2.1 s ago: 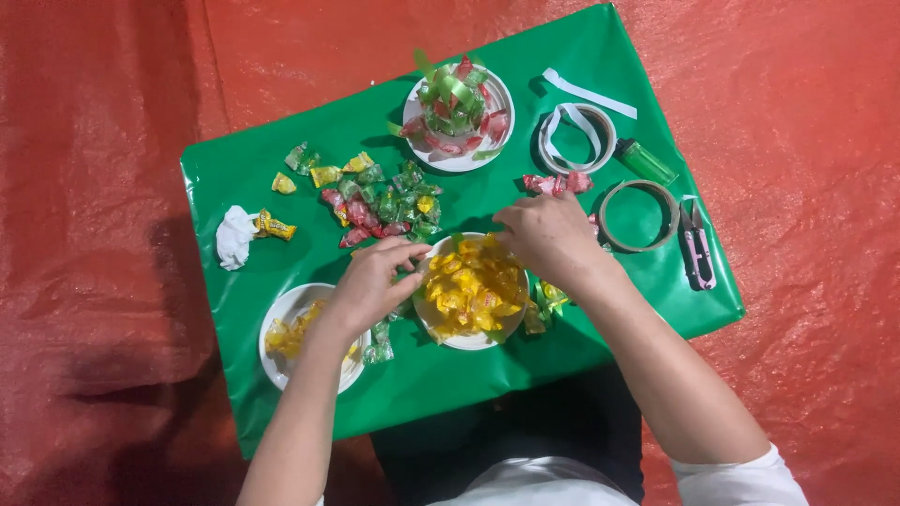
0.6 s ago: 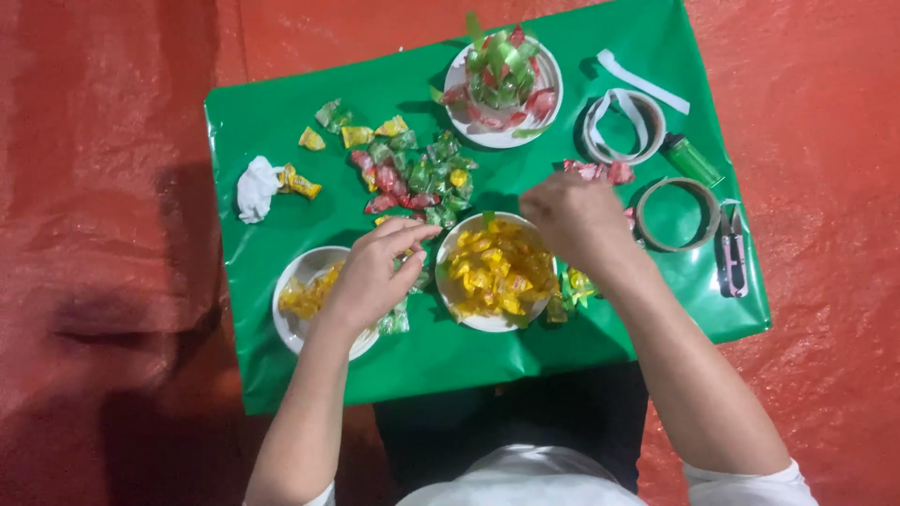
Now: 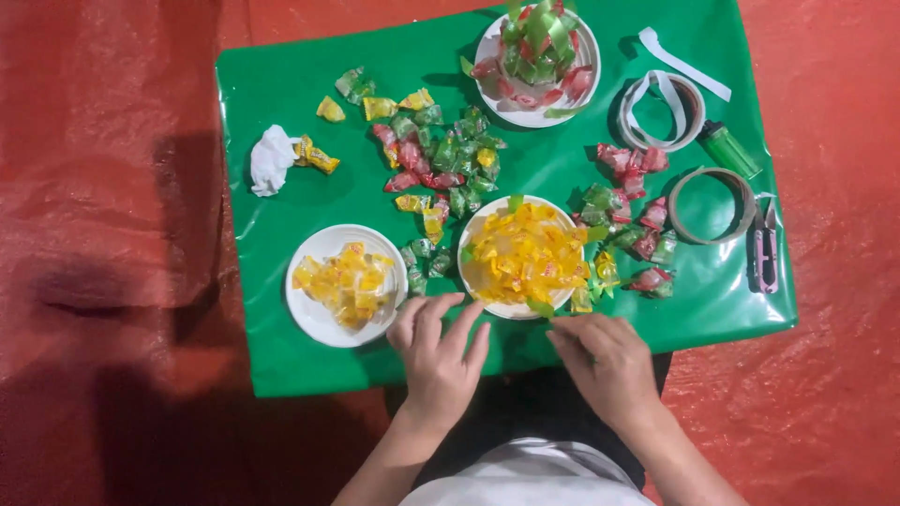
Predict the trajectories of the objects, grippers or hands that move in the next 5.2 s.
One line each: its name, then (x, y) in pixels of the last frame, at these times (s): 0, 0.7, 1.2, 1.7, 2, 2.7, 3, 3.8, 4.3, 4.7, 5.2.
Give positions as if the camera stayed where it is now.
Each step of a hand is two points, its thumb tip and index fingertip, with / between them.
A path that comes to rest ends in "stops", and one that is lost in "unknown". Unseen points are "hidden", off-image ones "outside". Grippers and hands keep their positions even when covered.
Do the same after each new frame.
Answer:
left hand: (483, 319)/(478, 306) (498, 308)/(495, 303) (496, 306)/(475, 281) (492, 309)/(470, 287) (502, 310)/(488, 298) (482, 309)/(465, 286) (482, 307)/(469, 287) (483, 297)/(477, 277) (486, 291)/(484, 274) stops
right hand: (553, 336)/(556, 324) (628, 231)/(628, 230) (582, 220)/(581, 207) (519, 342)/(518, 311) (526, 340)/(529, 304) (509, 318)/(510, 302) (508, 314)/(507, 295) (514, 317)/(510, 306) (515, 316)/(512, 303) (513, 314)/(513, 294) (563, 320)/(571, 309)

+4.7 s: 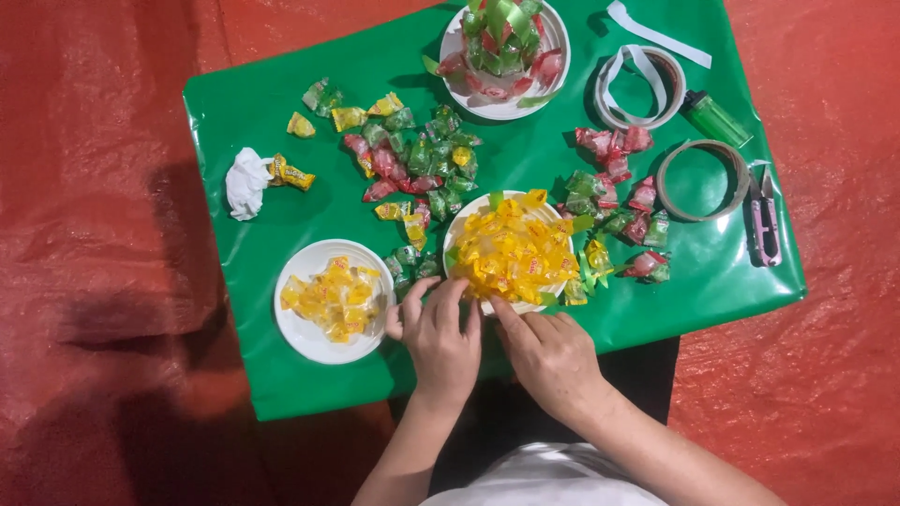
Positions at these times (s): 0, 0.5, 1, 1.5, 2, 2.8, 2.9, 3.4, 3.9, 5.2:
right hand: (500, 319)/(498, 299) (552, 320)/(558, 308) (517, 338)/(518, 320) (499, 329)/(498, 308) (498, 331)/(497, 308) (513, 333)/(511, 317) (520, 336)/(517, 320) (525, 340)/(524, 326) (534, 331)/(540, 323) (490, 322)/(487, 303)

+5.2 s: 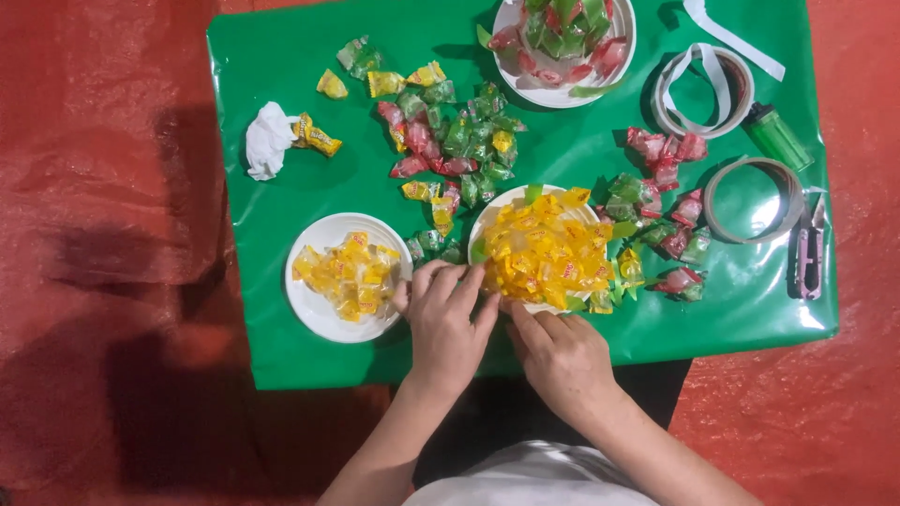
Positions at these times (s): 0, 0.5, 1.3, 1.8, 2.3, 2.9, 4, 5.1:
small green ribbon leaf: (575, 302) (575, 302) (575, 302) (576, 302) (549, 308) (542, 309) (560, 313) (554, 315)
left hand: (495, 289)/(482, 267) (494, 287)/(485, 266) (505, 288)/(495, 273) (504, 291)/(498, 271) (505, 290)/(496, 270) (505, 290)/(499, 268) (518, 304)/(501, 286) (525, 315)/(506, 297)
right hand: (512, 321)/(512, 302) (509, 320)/(510, 300) (568, 347)/(581, 345) (596, 313)/(593, 308) (557, 322)/(562, 324) (557, 320)/(564, 322) (582, 305)/(598, 303) (657, 229)/(658, 220)

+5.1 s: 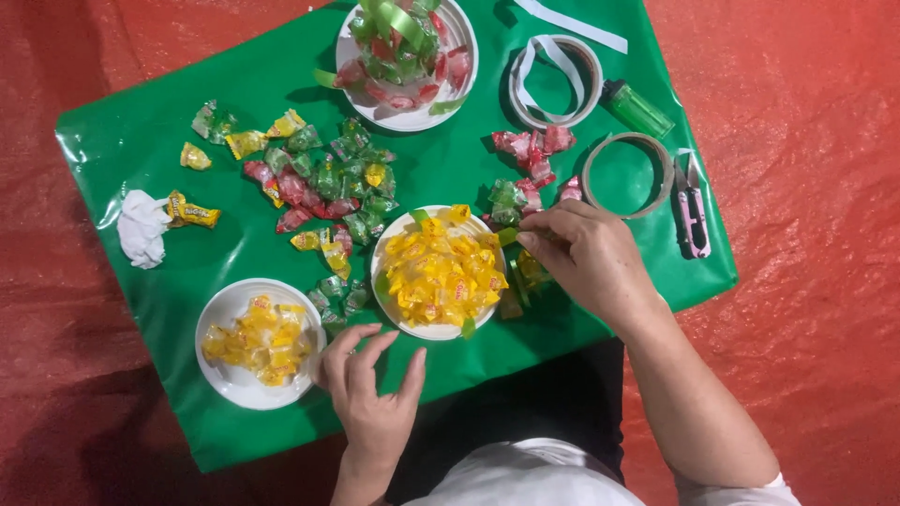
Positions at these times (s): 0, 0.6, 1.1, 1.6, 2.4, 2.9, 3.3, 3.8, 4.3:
left hand: (418, 348)/(391, 338) (401, 331)/(362, 293) (399, 332)/(360, 293) (382, 262)/(400, 232) (413, 217)/(419, 222) (403, 236)/(417, 216) (378, 348)/(370, 333) (411, 332)/(386, 329) (391, 328)/(372, 314)
right hand: (520, 235)/(521, 225) (452, 221)/(447, 194) (458, 228)/(442, 223) (450, 220)/(433, 210) (466, 223)/(444, 215) (470, 225)/(439, 225) (449, 219)/(441, 211) (447, 225)/(440, 219) (451, 226)/(444, 220)

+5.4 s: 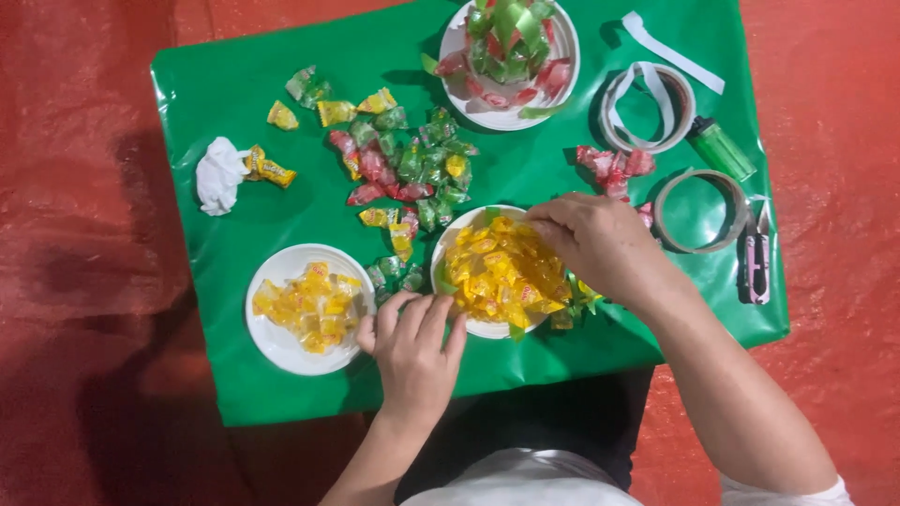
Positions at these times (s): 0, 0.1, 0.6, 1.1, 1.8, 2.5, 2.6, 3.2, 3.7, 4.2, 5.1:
left hand: (461, 310)/(448, 299) (461, 311)/(448, 300) (464, 317)/(447, 303) (475, 325)/(460, 310) (483, 337)/(465, 319) (567, 303)/(555, 254) (571, 304)/(556, 257) (562, 305)/(548, 292) (549, 309)/(545, 294) (558, 314)/(543, 280) (574, 340)/(536, 276)
right hand: (540, 223)/(527, 214) (542, 220)/(531, 211) (548, 230)/(537, 221) (540, 230)/(536, 228) (581, 255)/(574, 232) (579, 256)/(570, 241) (589, 247)/(578, 235) (584, 291)/(587, 272) (578, 294)/(588, 286) (580, 293)/(589, 269) (585, 288)/(585, 272)

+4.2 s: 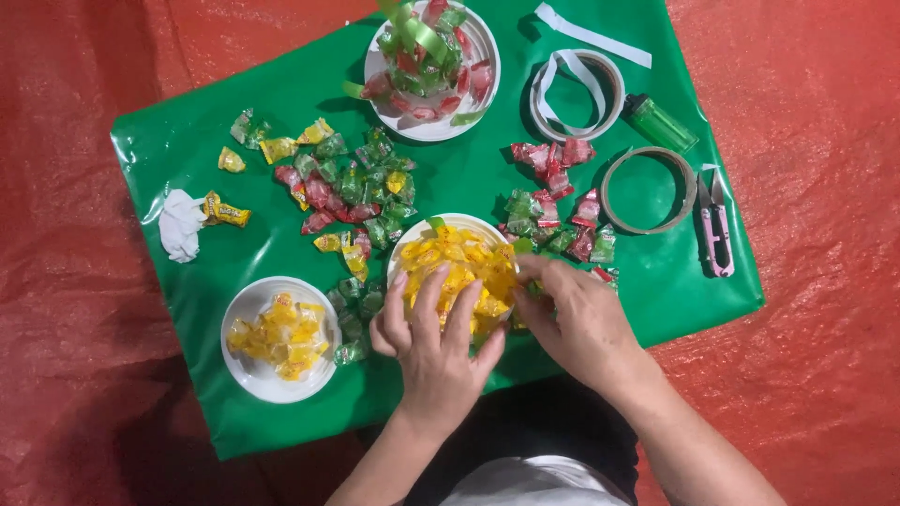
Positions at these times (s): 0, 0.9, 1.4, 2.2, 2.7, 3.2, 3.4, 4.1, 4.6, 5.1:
yellow wrapped candy: hidden (516, 281) (544, 298) (496, 397) (468, 409) (469, 389) (504, 350) (497, 321) (496, 312) (488, 321)
small yellow wrapper piece: hidden hidden hidden hidden hidden (457, 397) (420, 379) (425, 356) (426, 349) (422, 349)
left hand: (499, 319)/(474, 288) (506, 345)/(457, 287) (477, 259)/(500, 224) (486, 384)/(482, 373) (455, 408)/(464, 379) (451, 406)/(466, 370) (420, 387)/(432, 359) (423, 362)/(416, 349) (423, 357)/(415, 342) (415, 353)/(411, 342)
right hand: (518, 295)/(521, 270) (522, 290)/(522, 273) (554, 302)/(554, 288) (507, 405)/(506, 385) (486, 407)/(481, 377) (484, 394)/(487, 380) (515, 360)/(518, 345) (501, 336)/(504, 324) (494, 330)/(498, 318) (495, 334)/(506, 322)

